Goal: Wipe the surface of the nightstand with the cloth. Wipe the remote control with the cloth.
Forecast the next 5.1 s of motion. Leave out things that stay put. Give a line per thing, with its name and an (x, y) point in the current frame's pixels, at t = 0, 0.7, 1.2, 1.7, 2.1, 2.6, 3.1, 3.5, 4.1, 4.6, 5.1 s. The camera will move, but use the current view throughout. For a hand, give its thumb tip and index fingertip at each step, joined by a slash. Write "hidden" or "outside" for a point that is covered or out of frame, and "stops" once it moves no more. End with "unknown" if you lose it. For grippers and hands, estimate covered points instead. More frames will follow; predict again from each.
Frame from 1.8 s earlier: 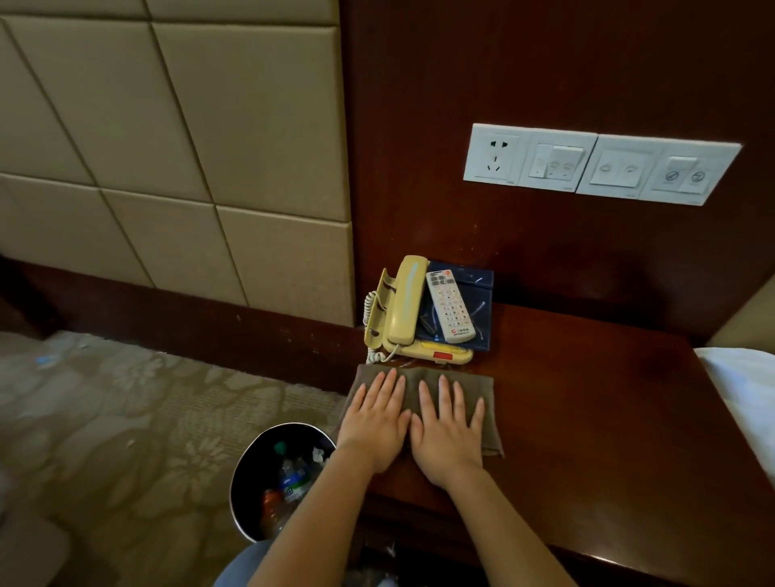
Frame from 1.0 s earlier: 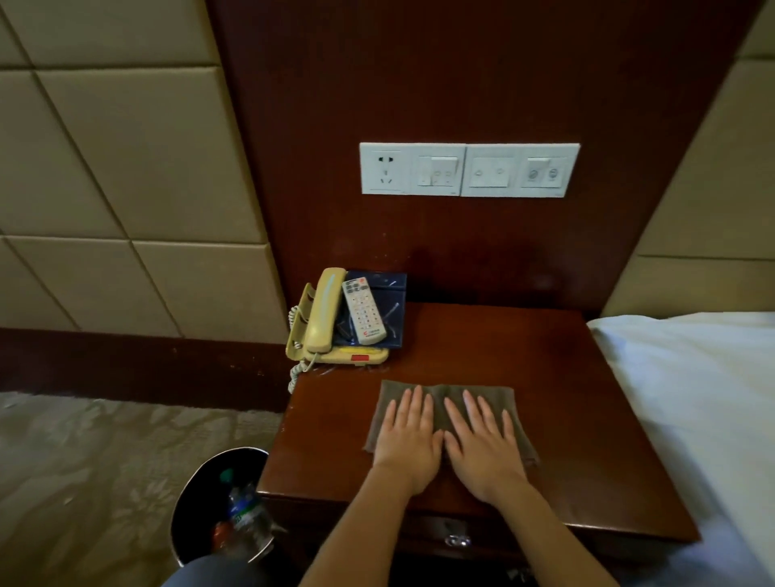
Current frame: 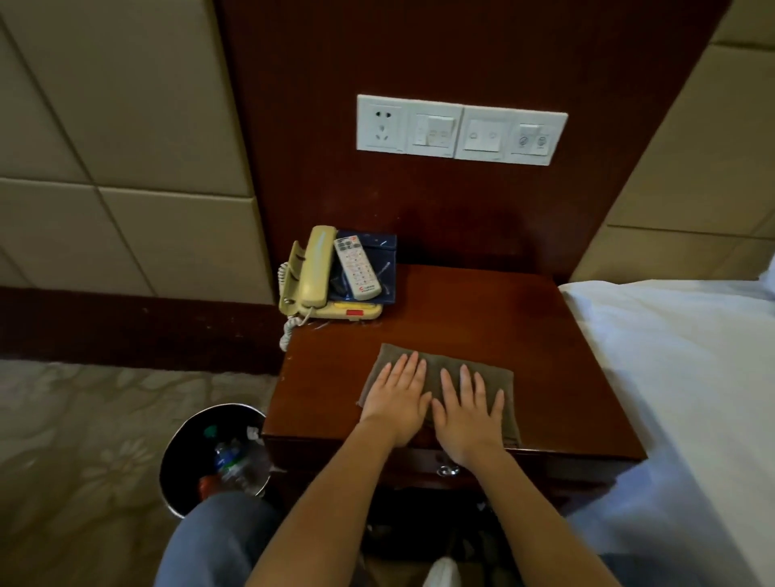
brown cloth: (438, 392) (331, 369) (322, 407) (394, 421) (528, 427) (557, 434) (444, 413) (354, 373) stops
left hand: (430, 387)/(422, 355) (299, 367)/(287, 339) (285, 423)/(263, 395) (377, 442)/(384, 392) (513, 449)/(517, 402) (546, 450)/(547, 403) (428, 410)/(429, 375) (332, 374)/(334, 341) (306, 272)/(294, 255) (332, 272)/(315, 250) (355, 273)/(370, 284)
right hand: (434, 395)/(444, 367) (303, 373)/(315, 345) (292, 430)/(295, 390) (409, 443)/(401, 397) (542, 452)/(536, 405) (568, 465)/(560, 415) (443, 438)/(445, 385) (346, 391)/(354, 348) (413, 286)/(413, 279) (350, 288)/(365, 254) (350, 278)/(375, 262)

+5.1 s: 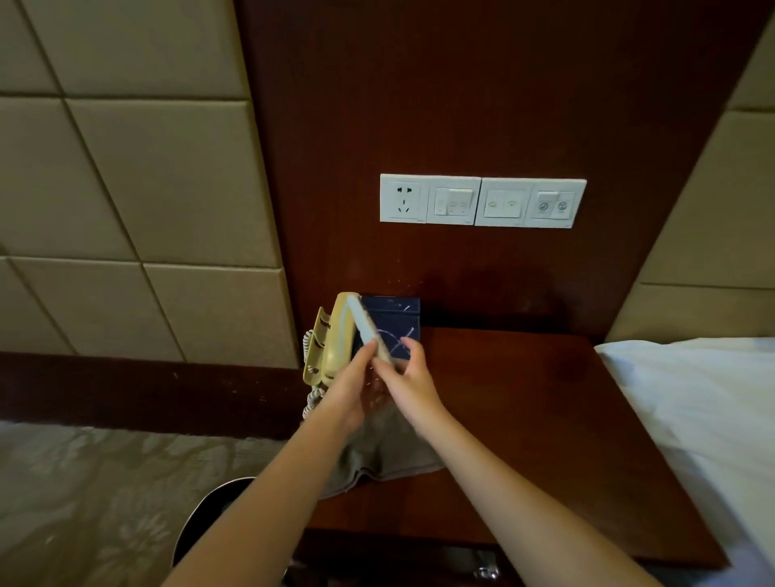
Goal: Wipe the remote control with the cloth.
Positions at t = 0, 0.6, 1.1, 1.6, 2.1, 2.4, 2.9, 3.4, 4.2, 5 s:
brown cloth: (385, 448) (376, 439) (406, 387) (511, 356) (611, 272) (651, 137) (674, 102) (609, 112) (627, 136) (591, 179)
white remote control: (369, 332) (310, 389) (378, 332) (510, 250) (670, 187) (690, 141) outside (687, 82) (662, 170) (696, 134)
left hand: (379, 345)/(394, 356) (318, 404)/(325, 409) (394, 378)/(403, 375) (520, 323)/(525, 276) (688, 358)/(741, 238) (707, 309)/(767, 145) outside (686, 252)/(710, 67) (659, 295)/(631, 103) (659, 253)/(660, 99)
right hand: (374, 352)/(399, 332) (375, 464)/(362, 449) (400, 347)/(394, 337) (538, 335)/(496, 278) (691, 197)/(671, 153) outside outside outside (695, 39)/(772, 43) (612, 115)/(661, 110)

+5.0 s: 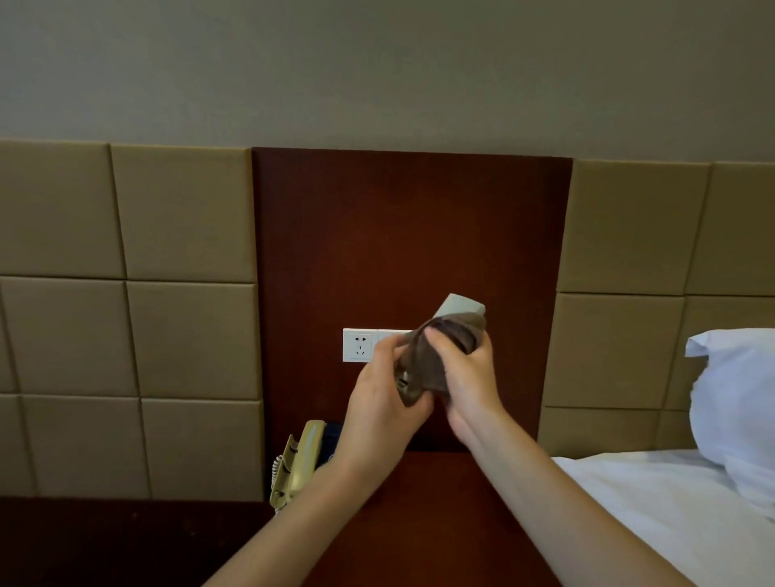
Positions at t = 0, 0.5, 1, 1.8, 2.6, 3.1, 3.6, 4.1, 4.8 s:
brown cloth: (438, 349) (480, 314) (489, 309) (452, 352) (465, 331) (468, 324) (466, 326) (445, 286) (437, 290)
white remote control: (440, 344) (459, 343) (468, 348) (467, 325) (458, 337) (451, 351) (404, 333) (426, 350) (420, 354)
left hand: (435, 389)/(417, 336) (460, 378)/(435, 331) (448, 371)/(447, 356) (425, 344)/(452, 340) (417, 357)/(443, 353) (458, 389)/(437, 339) (391, 334)/(415, 335) (414, 342)/(443, 353) (409, 347)/(442, 364)
right hand: (423, 330)/(460, 319) (476, 290)/(504, 299) (477, 279)/(518, 294) (425, 346)/(489, 313) (444, 324)/(470, 309) (461, 301)/(491, 293) (436, 328)/(490, 271) (431, 271)/(445, 240) (411, 298)/(427, 255)

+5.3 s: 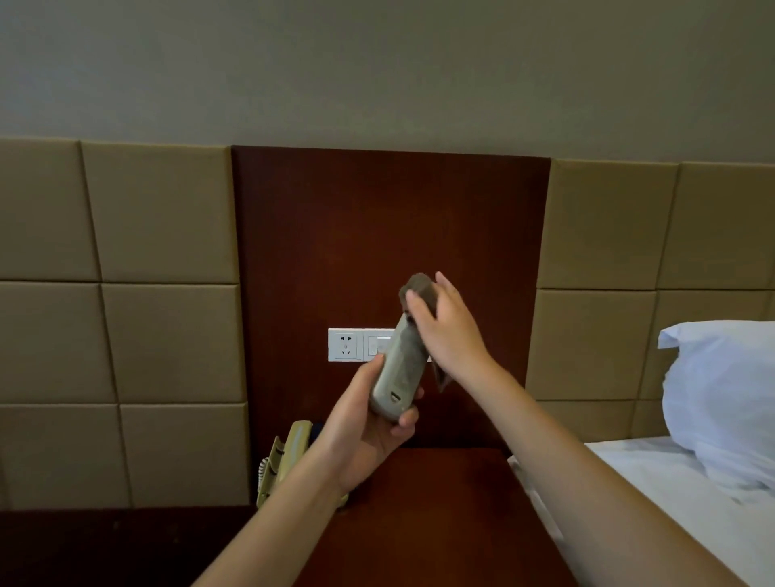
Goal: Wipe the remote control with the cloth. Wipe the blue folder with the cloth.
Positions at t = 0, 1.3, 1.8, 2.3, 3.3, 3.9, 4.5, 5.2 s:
brown cloth: (424, 312) (443, 378) (473, 549) outside outside outside (393, 527) (371, 508)
white remote control: (404, 361) (404, 381) (412, 452) (437, 461) (494, 467) stops
dark blue folder: (329, 447) (329, 447) (329, 447) (329, 447) (329, 447) (329, 447) (329, 447) (345, 452)
left hand: (390, 356)/(421, 364) (390, 380)/(418, 388) (431, 458)/(421, 465) (456, 474)/(434, 470) (484, 474)/(480, 467) (380, 486)/(381, 488) (332, 487)/(335, 490) (322, 486)/(317, 479)
right hand: (409, 289)/(410, 279) (437, 359)/(438, 337) (463, 530)/(467, 524) (452, 477)/(443, 476) (504, 478)/(507, 482) (443, 506)/(451, 510) (391, 488)/(394, 483) (374, 471)/(376, 467)

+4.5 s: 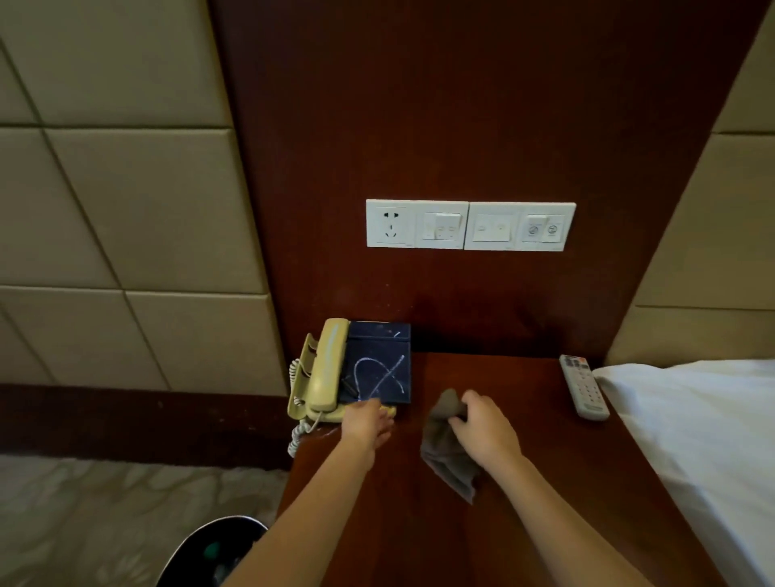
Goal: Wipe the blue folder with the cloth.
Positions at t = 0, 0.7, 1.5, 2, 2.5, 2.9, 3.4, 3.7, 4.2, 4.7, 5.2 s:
brown cloth: (448, 444) (420, 419) (555, 383) (524, 273) (560, 184) (594, 163) (629, 140) (540, 130) (533, 109) (479, 105) (490, 82)
dark blue folder: (377, 362) (392, 362) (465, 347) (506, 259) (527, 215) (502, 201) (527, 207) (562, 185) (575, 214) (620, 222) (594, 191)
left hand: (376, 402)/(379, 403) (363, 397)/(356, 388) (422, 340)/(446, 344) (461, 246)/(492, 241) (460, 194)/(502, 183) (418, 180)/(469, 169) (443, 175)/(494, 167) (474, 157)/(527, 134) (521, 208)/(563, 177) (531, 235)/(579, 197) (519, 203)/(558, 165)
right hand: (452, 410)/(456, 403) (428, 385)/(430, 380) (590, 330)/(600, 327) (526, 300)/(517, 234) (567, 208)/(576, 94) (601, 183)/(640, 74) (633, 167)/(695, 21) (549, 170)/(535, 25) (558, 137)/outside (501, 111)/outside (523, 79)/outside

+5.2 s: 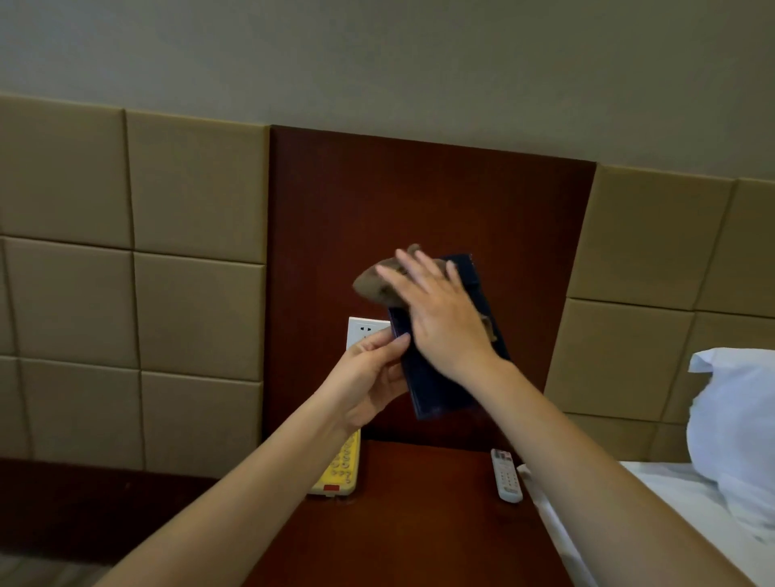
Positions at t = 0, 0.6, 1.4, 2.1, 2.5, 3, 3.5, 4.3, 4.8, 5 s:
brown cloth: (409, 288) (407, 298) (405, 319) (364, 348) (418, 340) (457, 360) (379, 345) (424, 312) (432, 319) (398, 317)
dark blue folder: (446, 336) (427, 340) (385, 307) (351, 292) (354, 294) (399, 335) (407, 344) (409, 332) (425, 353) (441, 368)
left hand: (412, 340)/(429, 326) (397, 340)/(413, 328) (364, 312)/(379, 300) (322, 299)/(339, 291) (324, 305)/(340, 295) (361, 338)/(373, 337) (361, 316)/(403, 327) (375, 313)/(406, 317) (401, 346)/(418, 341) (409, 359)/(425, 356)
right hand: (417, 294)/(384, 256) (422, 305)/(388, 262) (411, 327)/(382, 286) (370, 372)/(340, 343) (438, 343)/(410, 305) (457, 321)/(430, 320) (380, 347)/(375, 301) (414, 305)/(417, 271) (425, 299)/(426, 267) (394, 313)/(376, 278)

